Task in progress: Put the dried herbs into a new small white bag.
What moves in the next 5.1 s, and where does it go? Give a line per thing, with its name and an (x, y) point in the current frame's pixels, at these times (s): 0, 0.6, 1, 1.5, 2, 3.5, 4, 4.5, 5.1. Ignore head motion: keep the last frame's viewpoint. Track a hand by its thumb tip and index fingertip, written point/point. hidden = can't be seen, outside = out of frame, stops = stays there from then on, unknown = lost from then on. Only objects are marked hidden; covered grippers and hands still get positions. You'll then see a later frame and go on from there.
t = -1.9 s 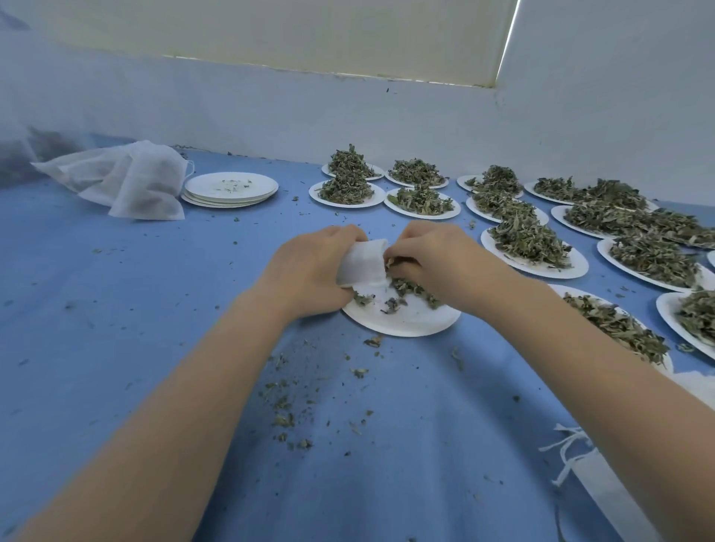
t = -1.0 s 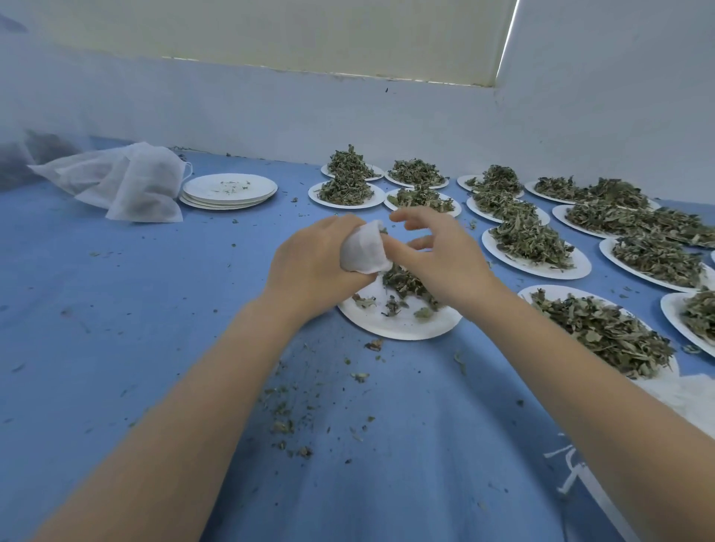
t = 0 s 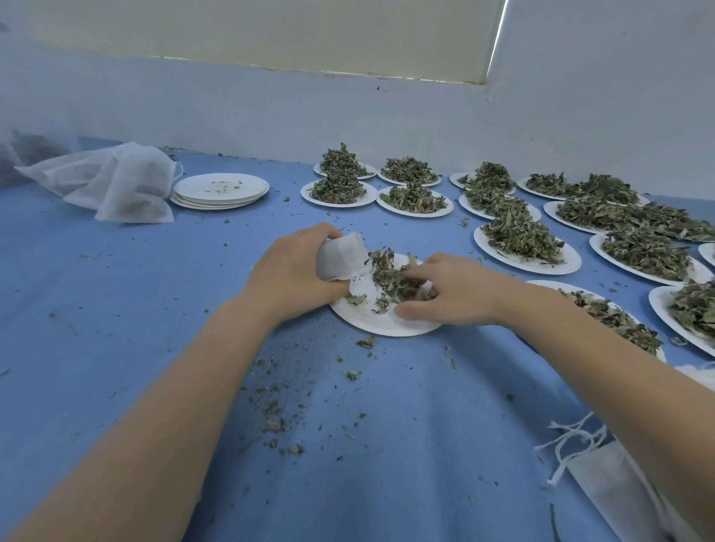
small white fabric bag: (340, 258) (339, 258) (338, 258) (338, 259) (347, 261) (335, 244) (322, 235) (317, 241) (324, 244)
left hand: (347, 278)/(343, 240) (348, 279)/(343, 241) (345, 279)/(341, 242) (346, 281)/(343, 243) (354, 285)/(353, 242) (378, 265)/(356, 239) (313, 264)/(310, 233) (313, 269)/(306, 247) (316, 271)/(310, 241)
right hand: (393, 306)/(397, 274) (437, 274)/(405, 276) (396, 275)/(415, 289) (399, 295)/(405, 297) (378, 251)/(380, 252) (348, 252)/(318, 253) (395, 215)/(374, 215) (418, 254)/(382, 255) (399, 269)/(393, 264)

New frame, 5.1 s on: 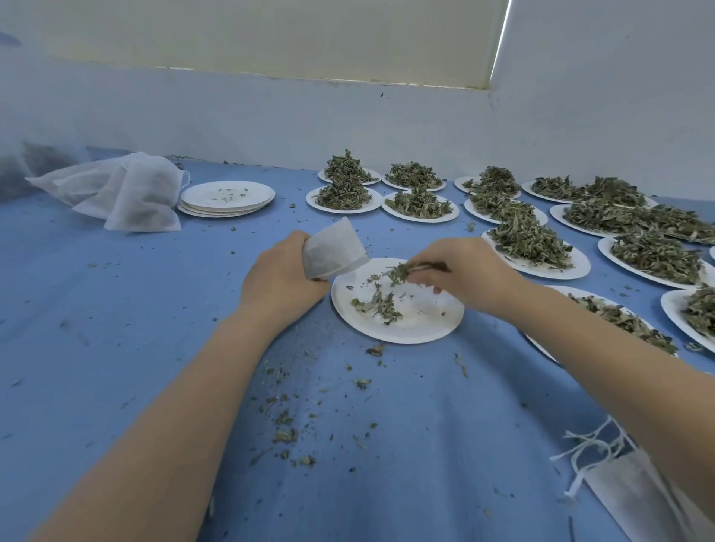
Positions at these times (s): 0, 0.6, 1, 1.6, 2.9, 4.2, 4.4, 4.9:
small white fabric bag: (331, 251) (354, 258) (349, 252) (356, 259) (324, 246) (330, 254) (340, 264) (334, 252)
pile of dried herbs: (389, 289) (386, 304) (386, 304) (386, 304) (378, 307) (387, 314) hidden hidden
left hand: (323, 278)/(317, 249) (361, 287)/(357, 251) (358, 282)/(352, 244) (378, 278)/(353, 250) (340, 258)/(322, 233) (345, 268)/(327, 241) (348, 281)/(337, 241) (368, 269)/(350, 240)
right hand: (407, 275)/(401, 271) (390, 250)/(372, 252) (384, 243)/(363, 240) (382, 259)/(349, 237) (394, 283)/(340, 280) (387, 311)/(374, 316) (392, 272)/(378, 270) (353, 254)/(319, 238)

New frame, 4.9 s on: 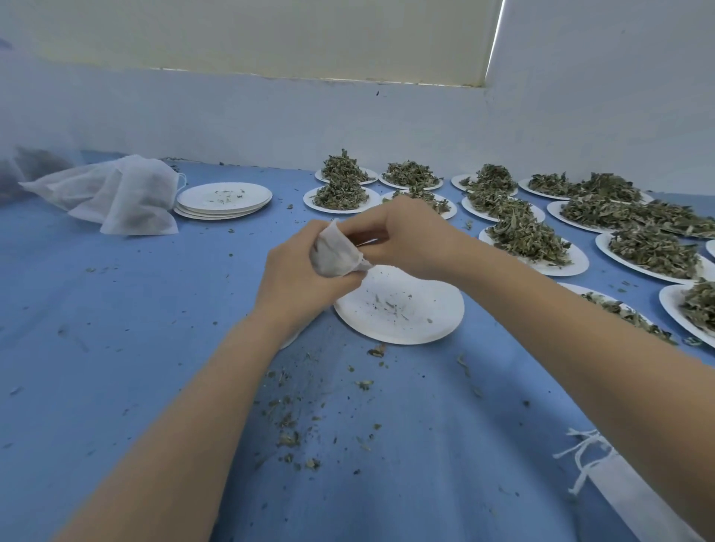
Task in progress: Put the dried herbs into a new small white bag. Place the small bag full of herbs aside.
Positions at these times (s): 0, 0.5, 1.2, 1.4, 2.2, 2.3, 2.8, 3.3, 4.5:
small white fabric bag: (334, 254) (333, 259) (335, 260) (317, 250) (151, 183) (148, 181) (143, 195) stops
white paper plate: (399, 303) (399, 303) (393, 300) (378, 289) (219, 184) (212, 188) (226, 194) stops
white paper plate: (342, 200) (342, 200) (342, 200) (342, 200) (342, 200) (342, 200) (342, 200) (345, 194) (366, 241)
pile of dried herbs: (341, 194) (341, 194) (341, 194) (341, 194) (341, 194) (341, 194) (341, 194) (345, 189) (366, 234)
left hand: (368, 269)/(350, 240) (368, 270)/(350, 253) (338, 288)/(324, 261) (322, 278)/(304, 255) (170, 208)/(128, 191) (169, 207)/(124, 185) (233, 209)/(207, 150) (352, 212)/(314, 172) (385, 276)/(306, 211)
right hand: (353, 255)/(319, 239) (354, 254)/(338, 271) (373, 349)/(413, 258) (361, 333)/(405, 252) (197, 202)/(248, 191) (194, 203)/(241, 190) (229, 204)/(252, 179) (341, 203)/(373, 207) (361, 264)/(395, 213)

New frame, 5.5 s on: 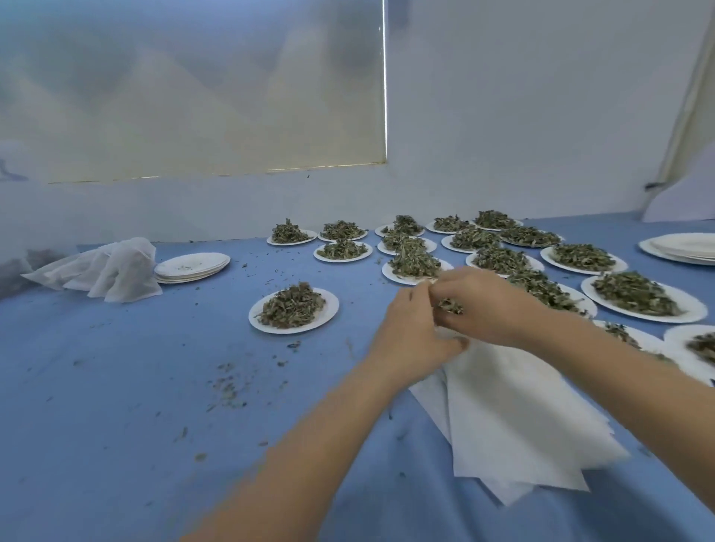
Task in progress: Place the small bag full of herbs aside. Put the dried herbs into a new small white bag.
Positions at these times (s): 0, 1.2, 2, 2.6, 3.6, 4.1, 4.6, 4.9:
small white fabric bag: (503, 397) (459, 359) (325, 290) (369, 278) (239, 287) (262, 284) (267, 279) (271, 277)
left hand: (466, 336)/(440, 291) (440, 274)/(443, 282) (414, 257)/(417, 261) (357, 255)/(373, 243) (235, 295)/(234, 268) (261, 297)/(260, 267) (274, 291)/(269, 269) (279, 288)/(269, 273)
right hand: (427, 312)/(421, 311) (451, 305)/(462, 291) (391, 283)/(423, 309) (366, 275)/(347, 270) (287, 290)/(290, 281) (298, 285)/(299, 281) (282, 272)/(272, 267) (268, 278)/(267, 260)

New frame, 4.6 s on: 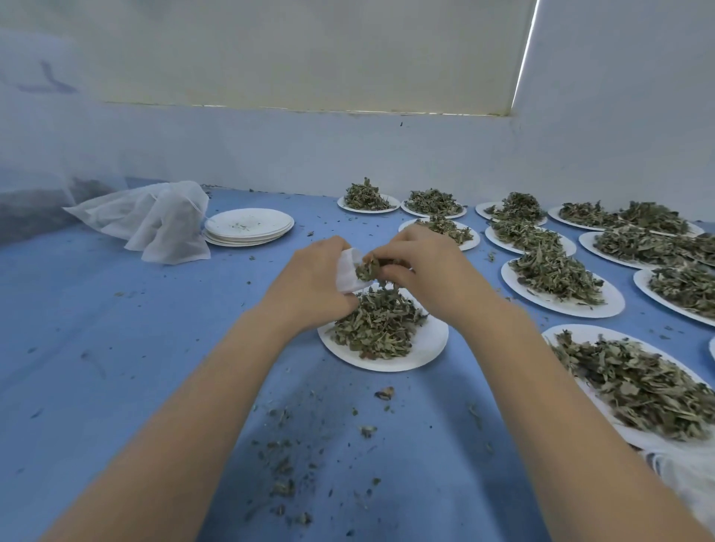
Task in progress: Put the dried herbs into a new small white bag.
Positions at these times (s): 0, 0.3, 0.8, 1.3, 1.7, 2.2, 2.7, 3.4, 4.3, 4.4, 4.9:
small white fabric bag: (349, 272) (355, 271) (357, 267) (355, 265) (330, 266) (330, 276) (353, 276) (349, 271) (342, 282) (345, 283) (344, 275)
left hand: (356, 291)/(353, 256) (365, 289)/(354, 264) (369, 282)/(363, 241) (355, 286)/(356, 245) (321, 287)/(323, 252) (322, 298)/(320, 270) (356, 296)/(355, 252) (345, 295)/(347, 245) (329, 304)/(335, 258) (339, 305)/(343, 259) (352, 292)/(340, 253)
right hand: (375, 267)/(359, 256) (354, 276)/(358, 248) (353, 262)/(345, 251) (366, 261)/(349, 242) (349, 322)/(356, 291) (379, 269)/(370, 261) (365, 279)/(374, 244) (365, 268)/(385, 200) (375, 277)/(370, 268) (369, 281)/(361, 275) (374, 262)/(378, 237)

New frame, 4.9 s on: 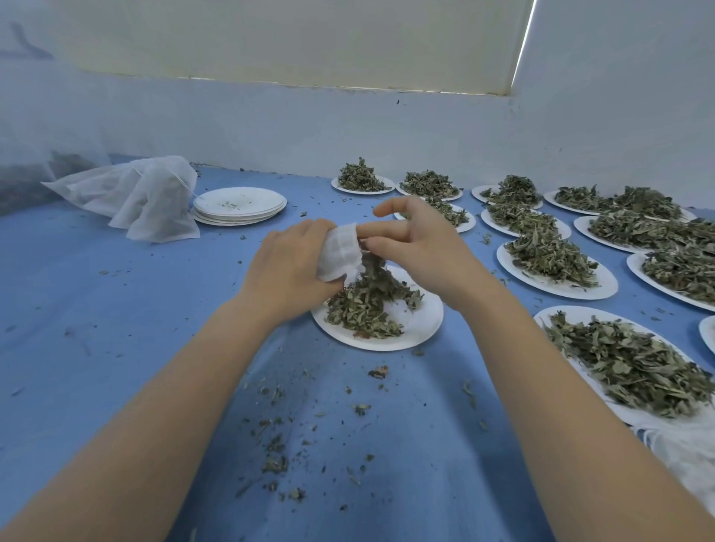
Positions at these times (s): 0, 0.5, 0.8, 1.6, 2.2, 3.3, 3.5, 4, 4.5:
small white fabric bag: (338, 254) (333, 256) (335, 259) (341, 250) (340, 254) (310, 240) (308, 239) (323, 258) (324, 248)
left hand: (346, 271)/(334, 231) (329, 271)/(323, 234) (331, 275)/(327, 236) (361, 266)/(345, 229) (363, 273)/(348, 234) (306, 262)/(300, 229) (304, 262)/(296, 229) (320, 284)/(322, 244) (331, 271)/(327, 234)
right hand: (369, 240)/(374, 213) (372, 291)/(371, 275) (376, 249)/(382, 223) (359, 245)/(355, 221) (361, 261)/(336, 241) (335, 317)/(343, 291) (355, 295)/(355, 285) (363, 238)/(361, 233) (356, 259)/(348, 247)

